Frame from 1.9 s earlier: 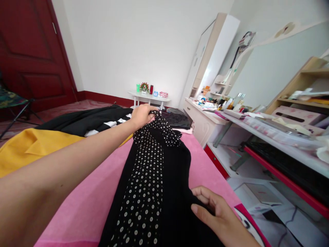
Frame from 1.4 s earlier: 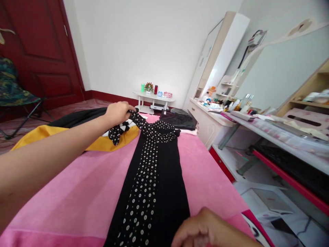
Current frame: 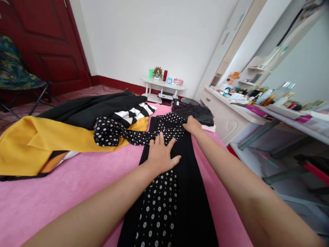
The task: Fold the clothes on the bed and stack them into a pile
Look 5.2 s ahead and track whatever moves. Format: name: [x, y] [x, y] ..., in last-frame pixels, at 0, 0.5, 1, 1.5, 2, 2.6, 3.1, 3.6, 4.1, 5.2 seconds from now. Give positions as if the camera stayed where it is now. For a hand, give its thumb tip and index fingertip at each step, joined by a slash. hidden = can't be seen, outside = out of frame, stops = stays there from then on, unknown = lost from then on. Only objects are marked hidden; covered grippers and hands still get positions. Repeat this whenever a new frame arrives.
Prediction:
black top with polka-dot sleeves: [170, 175] [167, 199] [167, 172] [164, 180] [162, 182] [163, 187] [163, 191] [163, 186] [162, 183] [164, 186]
left hand: [181, 156]/[175, 139] [171, 152]/[173, 141] [171, 153]/[173, 141] [163, 152]/[165, 144] [109, 130]/[114, 121] [92, 174]/[101, 154] [14, 177]/[10, 173] [62, 163]/[72, 155] [72, 155]/[77, 151] [59, 133]/[56, 128]
right hand: [183, 125]/[187, 121] [178, 147]/[180, 139] [152, 221]/[148, 216] [174, 140]/[174, 135] [175, 140]/[174, 135] [175, 140]/[174, 135] [175, 140]/[174, 136] [175, 140]/[174, 137] [175, 140]/[174, 137] [168, 126]/[166, 125]

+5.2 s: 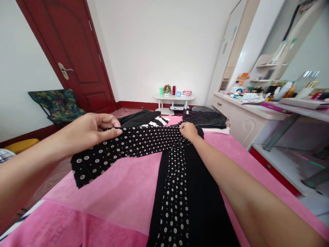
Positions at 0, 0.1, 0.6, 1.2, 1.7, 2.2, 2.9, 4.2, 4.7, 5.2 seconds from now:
black top with polka-dot sleeves: [181, 175] [180, 175] [187, 176] [187, 178] [188, 180] [188, 180] [188, 171] [187, 196] [186, 187] [187, 157]
left hand: [125, 133]/[119, 133] [139, 148]/[133, 147] unknown
right hand: [180, 131]/[178, 130] [183, 128]/[181, 127] [195, 140]/[194, 139] [192, 129]/[193, 136] [198, 129]/[198, 131] [190, 133]/[189, 130] [173, 129]/[175, 127] [244, 239]/[216, 218] unknown

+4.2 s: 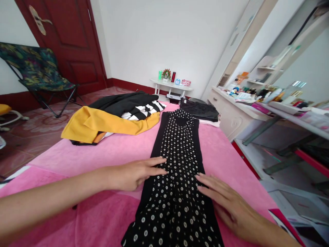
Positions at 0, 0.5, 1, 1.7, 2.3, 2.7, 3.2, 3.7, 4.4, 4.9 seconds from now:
black top with polka-dot sleeves: [178, 172] [182, 162] [180, 141] [180, 145] [181, 138] [180, 159] [173, 160] [173, 161] [176, 163] [198, 88]
left hand: [147, 178]/[170, 173] [155, 220]/[166, 228] [174, 125]/[167, 120] [185, 134]/[184, 127] [171, 157]/[176, 149] [168, 192]/[171, 181] [167, 126]/[163, 124] [166, 122]/[164, 119] unknown

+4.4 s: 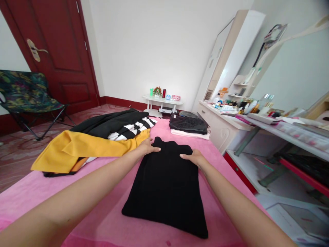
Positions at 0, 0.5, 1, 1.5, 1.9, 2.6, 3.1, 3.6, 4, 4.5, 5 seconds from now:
black top with polka-dot sleeves: [167, 185] [179, 109] [168, 156] [168, 154] [165, 154] stops
right hand: [180, 156]/[183, 152] [193, 122]/[197, 113] [195, 153]/[188, 148] [176, 147]/[174, 144] [169, 152]/[165, 152] [170, 151]/[165, 152] [170, 151]/[167, 151] [172, 133]/[175, 133] [178, 138]/[179, 140] [168, 140]/[166, 139] [165, 141]/[165, 142]

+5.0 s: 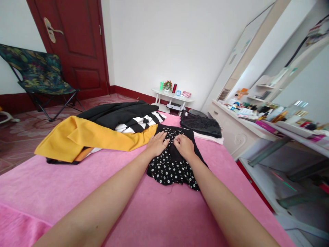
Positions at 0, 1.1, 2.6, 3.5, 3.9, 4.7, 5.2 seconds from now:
black top with polka-dot sleeves: [174, 156] [179, 163] [179, 159] [188, 150] [192, 156] [203, 116] [203, 119]
left hand: [169, 139]/[167, 133] [162, 166]/[164, 160] [160, 146]/[151, 140] [205, 189]/[200, 160] [168, 136]/[169, 143] [164, 145]/[166, 145] [164, 145]/[166, 145]
right hand: [176, 140]/[176, 141] [179, 150]/[177, 147] [193, 147]/[197, 143] [179, 142]/[185, 137] [186, 149]/[185, 142] [203, 129]/[199, 117] [203, 130]/[202, 120]

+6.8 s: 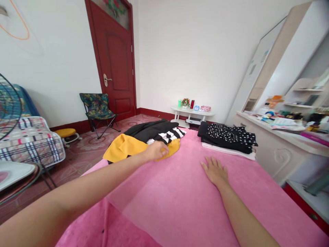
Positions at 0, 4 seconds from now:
plain black garment: [147, 130] [198, 159]
right hand: [203, 162]/[207, 157] [202, 156]/[206, 150]

